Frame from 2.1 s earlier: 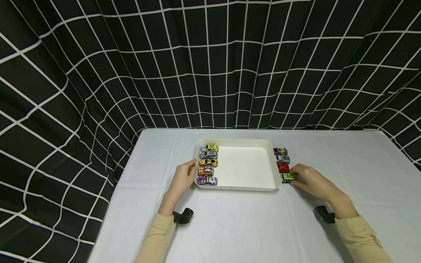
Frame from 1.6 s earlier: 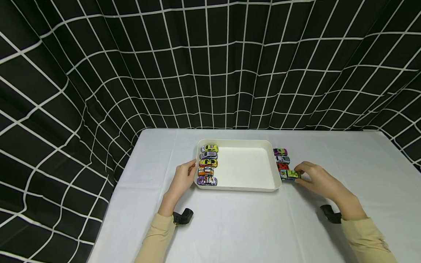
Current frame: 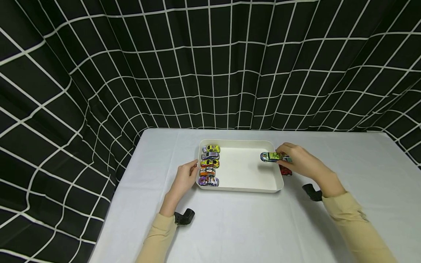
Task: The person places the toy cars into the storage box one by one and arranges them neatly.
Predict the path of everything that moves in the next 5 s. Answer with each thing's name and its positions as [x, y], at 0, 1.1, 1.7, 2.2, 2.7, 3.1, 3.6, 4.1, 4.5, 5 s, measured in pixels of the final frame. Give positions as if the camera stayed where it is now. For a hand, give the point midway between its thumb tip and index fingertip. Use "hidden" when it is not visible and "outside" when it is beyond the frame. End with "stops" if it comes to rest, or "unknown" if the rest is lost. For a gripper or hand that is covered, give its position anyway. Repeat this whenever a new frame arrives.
green and blue toy car: [271, 157] [250, 153] [245, 152] [241, 151] [238, 150] [236, 149] stops
right hand: [281, 160] [261, 154] [254, 153] [250, 152] [247, 151] [244, 150] [242, 150] [242, 151] [242, 149] [245, 149]

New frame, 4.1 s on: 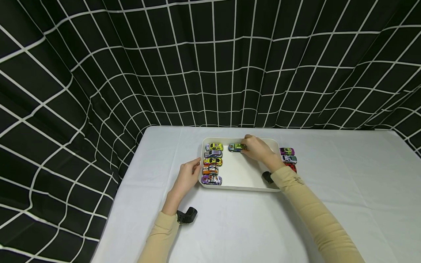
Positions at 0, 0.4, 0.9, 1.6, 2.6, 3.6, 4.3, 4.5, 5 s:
red toy car: [291, 167] [291, 167] [291, 167] [291, 167] [291, 167] [291, 168] [293, 166] [293, 164] [290, 158]
right hand: [245, 149] [246, 148] [249, 148] [270, 149] [293, 167] [293, 169] [298, 167] [299, 165] [295, 160]

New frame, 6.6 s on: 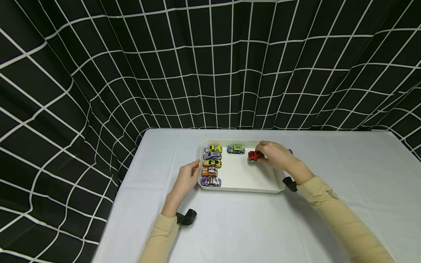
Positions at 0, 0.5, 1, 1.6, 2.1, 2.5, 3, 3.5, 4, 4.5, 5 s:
red toy car: [256, 156] [250, 156] [243, 157] [237, 157] stops
right hand: [262, 158] [256, 158] [249, 159] [243, 160] [241, 160] [240, 160] [240, 160] [242, 158] [251, 156] [268, 154] [284, 154]

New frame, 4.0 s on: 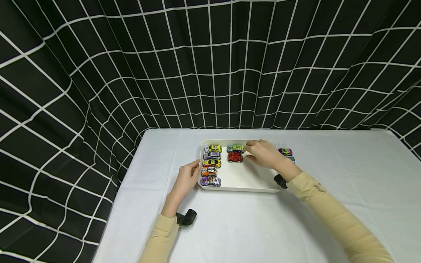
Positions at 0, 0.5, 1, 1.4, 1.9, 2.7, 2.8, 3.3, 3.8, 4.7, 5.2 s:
silver toy car: [291, 159] [291, 159] [291, 159] [291, 159] [287, 160] [288, 159] [288, 159] [289, 157] [289, 152] [270, 152] [259, 154]
right hand: [250, 155] [267, 154] [283, 154] [290, 155] [291, 159] [291, 161] [292, 160] [297, 158] [298, 153] [279, 153] [268, 156]

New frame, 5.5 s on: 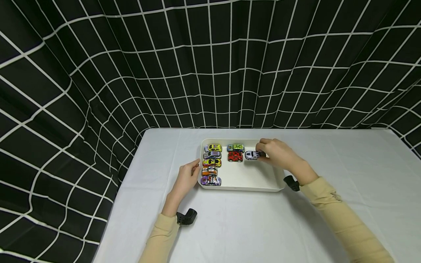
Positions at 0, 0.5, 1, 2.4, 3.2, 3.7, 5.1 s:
silver toy car: [254, 156] [248, 160] [243, 164] [237, 165] stops
right hand: [263, 157] [256, 162] [250, 165] [245, 167] [245, 168] [253, 157] [290, 152]

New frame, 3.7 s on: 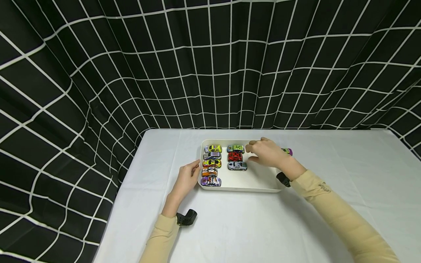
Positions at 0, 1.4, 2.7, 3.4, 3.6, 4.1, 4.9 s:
right hand: [253, 158] [290, 153] [289, 152] [294, 153] [296, 153] [298, 153] [289, 156]

